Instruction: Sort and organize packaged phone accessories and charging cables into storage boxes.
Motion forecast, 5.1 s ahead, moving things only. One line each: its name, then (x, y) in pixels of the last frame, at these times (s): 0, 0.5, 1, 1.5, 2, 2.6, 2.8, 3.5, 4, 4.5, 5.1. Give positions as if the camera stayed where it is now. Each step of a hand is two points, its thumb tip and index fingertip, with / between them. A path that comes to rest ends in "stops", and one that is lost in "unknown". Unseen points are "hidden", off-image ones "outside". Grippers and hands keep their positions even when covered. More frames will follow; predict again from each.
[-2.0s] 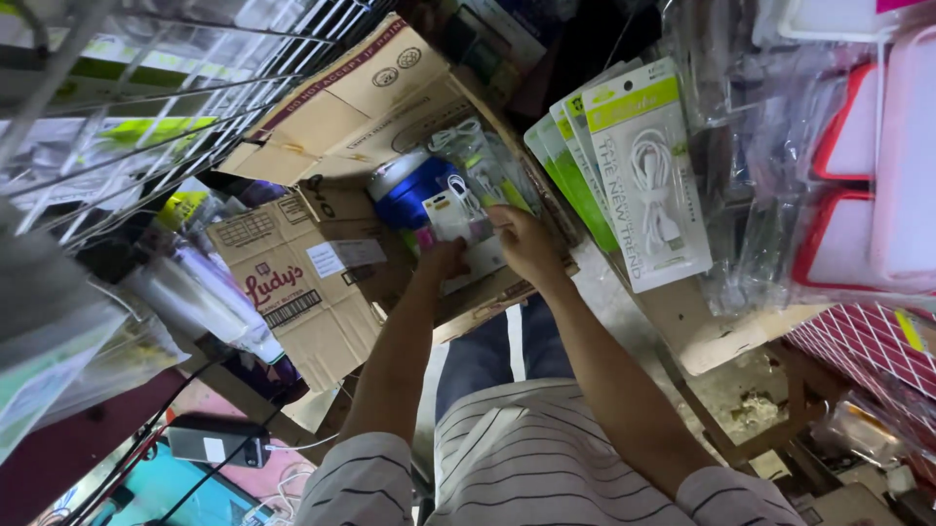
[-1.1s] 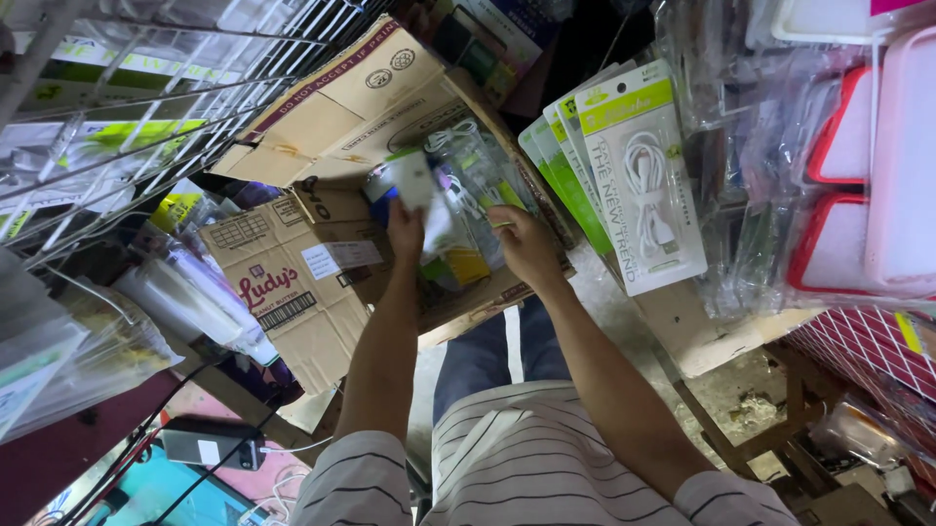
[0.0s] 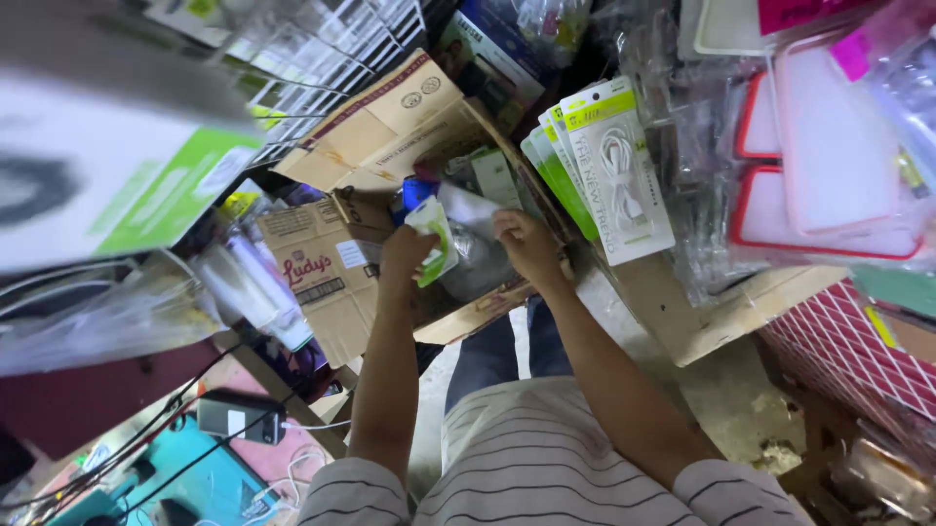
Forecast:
green and white charger backing card: (431, 241) (419, 232) (479, 259) (501, 326) (556, 383) (617, 340) (633, 360) (657, 311) (639, 359) (635, 363) (600, 336)
white charger in clear blister: (430, 245) (419, 250) (492, 302) (517, 380) (538, 426) (595, 324) (571, 346) (529, 355) (640, 374) (637, 379) (609, 354)
slim white box with yellow end: (471, 206) hidden hidden hidden hidden (475, 234) stops
left hand: (438, 241)/(423, 245) (436, 254)/(393, 212) (508, 324)/(451, 249) (514, 369)/(480, 335) (520, 351)/(474, 302) (575, 332)/(536, 191) (579, 302)/(540, 185) (458, 231)/(491, 188) (643, 304)/(639, 271) (585, 237)/(575, 204) (524, 262)/(531, 247)
right hand: (503, 232)/(496, 216) (491, 213)/(456, 214) (560, 220)/(475, 218) (591, 257)/(493, 229) (629, 281)/(522, 255) (606, 360)/(609, 250) (563, 361)/(612, 307) (703, 330)/(615, 243) (708, 275)/(595, 265) (722, 293)/(588, 282) (697, 332)/(616, 320)

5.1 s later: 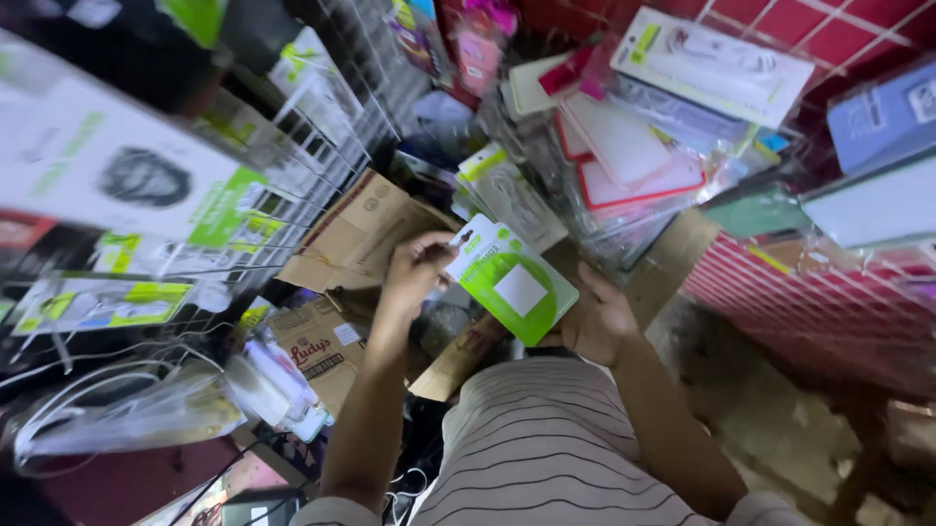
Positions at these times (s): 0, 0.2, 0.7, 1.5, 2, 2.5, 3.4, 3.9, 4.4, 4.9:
green and white charger backing card: (512, 281) (541, 310) (574, 324) (577, 306) (579, 302) (577, 298) (589, 292) (597, 292) stops
white charger in clear blister: (519, 289) (551, 320) (588, 334) (589, 308) (587, 306) (587, 300) (600, 293) stops
left hand: (455, 253)/(460, 243) (488, 287)/(491, 279) (522, 311)/(525, 305) (532, 292)/(533, 289) (530, 292)/(529, 289) (537, 296)/(538, 300) (546, 291)/(550, 296) (448, 306)/(455, 300) (434, 318)/(431, 315) (451, 301)/(451, 310)
right hand: (586, 264)/(532, 276) (616, 304)/(573, 315) (646, 327)/(617, 329) (630, 316)/(621, 312) (624, 326)/(621, 310) (623, 326)/(618, 311) (624, 317)/(629, 301) (520, 314)/(518, 298) (466, 299)/(459, 284) (463, 291)/(455, 277)

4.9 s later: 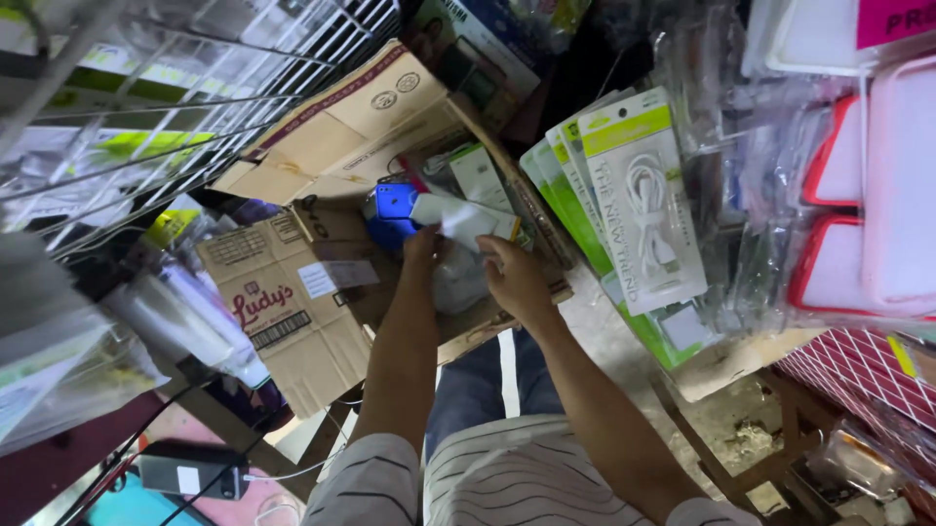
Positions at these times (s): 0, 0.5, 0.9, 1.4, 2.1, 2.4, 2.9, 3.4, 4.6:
Full Glass screen protector pack: hidden (408, 233) (398, 241) (405, 288) outside outside outside outside hidden
slim white box with yellow end: (465, 219) (447, 247) (446, 255) (444, 332) outside hidden hidden hidden hidden
left hand: (444, 222)/(442, 232) (416, 224)/(414, 226) (386, 244)/(374, 238) (376, 274)/(362, 259) (395, 493)/(361, 453) (407, 490)/(389, 454) outside/(393, 519) outside unknown
right hand: (486, 262)/(479, 238) (482, 271)/(475, 248) (497, 276)/(490, 253) (484, 285)/(476, 255) (529, 379)/(476, 371) outside/(437, 477) outside/(503, 481) outside unknown

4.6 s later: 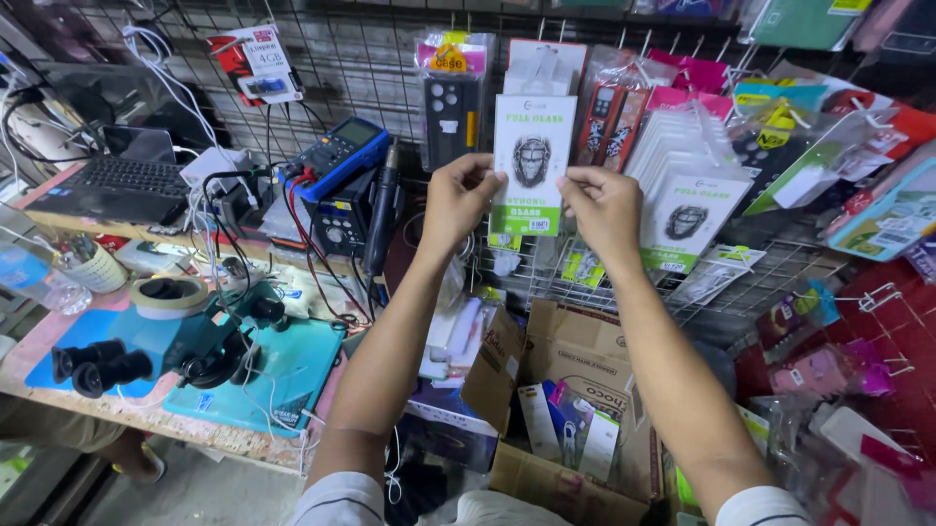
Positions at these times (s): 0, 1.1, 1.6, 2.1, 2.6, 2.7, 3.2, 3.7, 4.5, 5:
Full Glass screen protector pack: (531, 164) (523, 138) (541, 142) stops
left hand: (502, 175)/(503, 164) (500, 162)/(492, 148) (548, 312)/(546, 306) (609, 398)/(616, 390) (602, 404)/(606, 396) (599, 402)/(601, 395) (596, 399)/(600, 391) (649, 416)/(656, 407) (733, 504)/(746, 498) (759, 501)/(753, 497)
right hand: (560, 180)/(559, 175) (556, 174)/(566, 161) (583, 341)/(592, 330) (694, 442)/(710, 435) (690, 442)/(704, 432) (687, 440)/(702, 431) (687, 440)/(701, 430) (748, 496)/(766, 488) outside outside

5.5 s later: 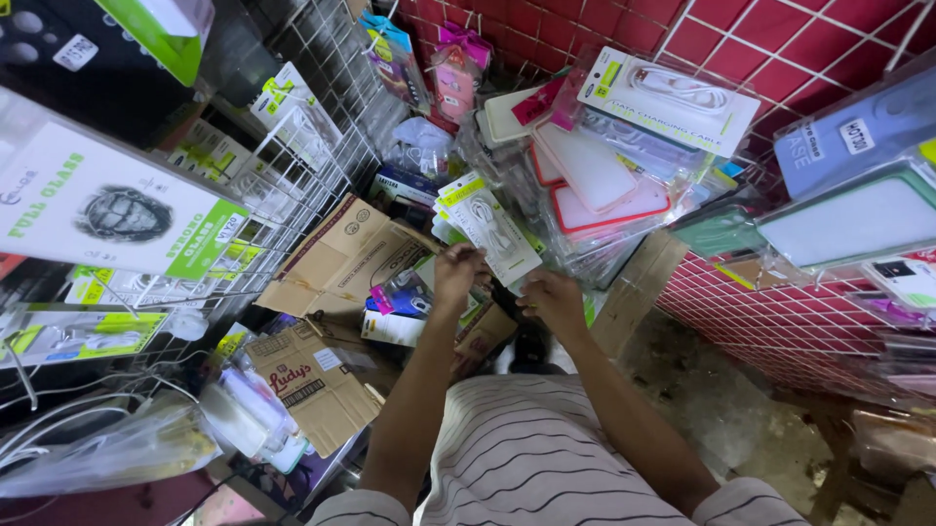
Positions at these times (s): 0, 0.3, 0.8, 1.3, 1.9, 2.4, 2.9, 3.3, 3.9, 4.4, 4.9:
white and lime cable backing card: (490, 229) (479, 240) (438, 263) (404, 286) (423, 260) (435, 250) (447, 242) (446, 246) (445, 251) (444, 250) (441, 257)
coiled white charging cable: (491, 228) (479, 240) (438, 263) (404, 288) (414, 261) (419, 260) (363, 278) (357, 284) (376, 276) (381, 287) (411, 288)
clear plastic cable blister: (493, 234) (482, 246) (441, 270) (408, 295) (421, 268) (430, 263) (436, 262) (434, 265) (432, 271) (432, 273) (426, 285)
left hand: (483, 249)/(484, 249) (471, 262)/(470, 262) (419, 295)/(421, 290) (383, 324)/(365, 316) (419, 300)/(390, 288) (420, 295)/(393, 290) (361, 300)/(364, 261) (327, 296)/(363, 261) (393, 300)/(352, 268) (392, 303)/(363, 300) (394, 296)/(371, 283)
right hand: (529, 286)/(526, 279) (527, 291)/(522, 283) (493, 251)/(464, 264) (418, 271)/(386, 296) (440, 264)/(418, 253) (437, 276)/(425, 253) (440, 268)/(417, 246) (440, 271)/(418, 247) (442, 277)/(414, 260) (442, 278)/(423, 257) (440, 278)/(417, 269)

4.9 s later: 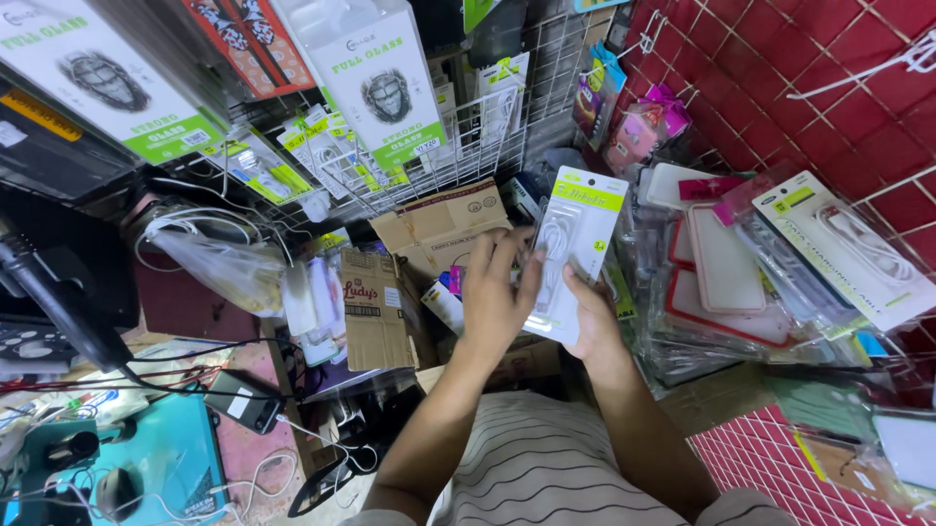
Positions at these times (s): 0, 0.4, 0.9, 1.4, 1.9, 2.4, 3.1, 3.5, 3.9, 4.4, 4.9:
white and lime cable backing card: (573, 254) (573, 252) (567, 252) (539, 269) (553, 268) (555, 271) (550, 270) (545, 270) (549, 269) stops
coiled white charging cable: (548, 260) (549, 246) (535, 241) (528, 173) (546, 156) (551, 153) (537, 147) (546, 170) (553, 205) (552, 245) (554, 280)
clear plastic cable blister: (553, 267) (551, 260) (537, 244) (528, 173) (546, 156) (551, 153) (537, 147) (546, 170) (553, 205) (552, 252) (555, 282)
left hand: (538, 256)/(529, 233) (559, 282)/(546, 254) (537, 269)/(516, 239) (517, 174)/(513, 145) (537, 153)/(535, 125) (540, 149)/(542, 121) (527, 141)/(526, 115) (533, 166)/(537, 141) (542, 199)/(539, 158) (541, 234)/(557, 186) (546, 272)/(557, 229)
right hand: (566, 270)/(548, 250) (578, 259)/(555, 249) (544, 289)/(551, 250) (586, 258)/(517, 255) (603, 263)/(530, 255) (607, 265)/(532, 255) (600, 261)/(526, 255) (594, 263)/(523, 255) (596, 262)/(528, 252) (603, 260)/(534, 251) (604, 262)/(546, 250)

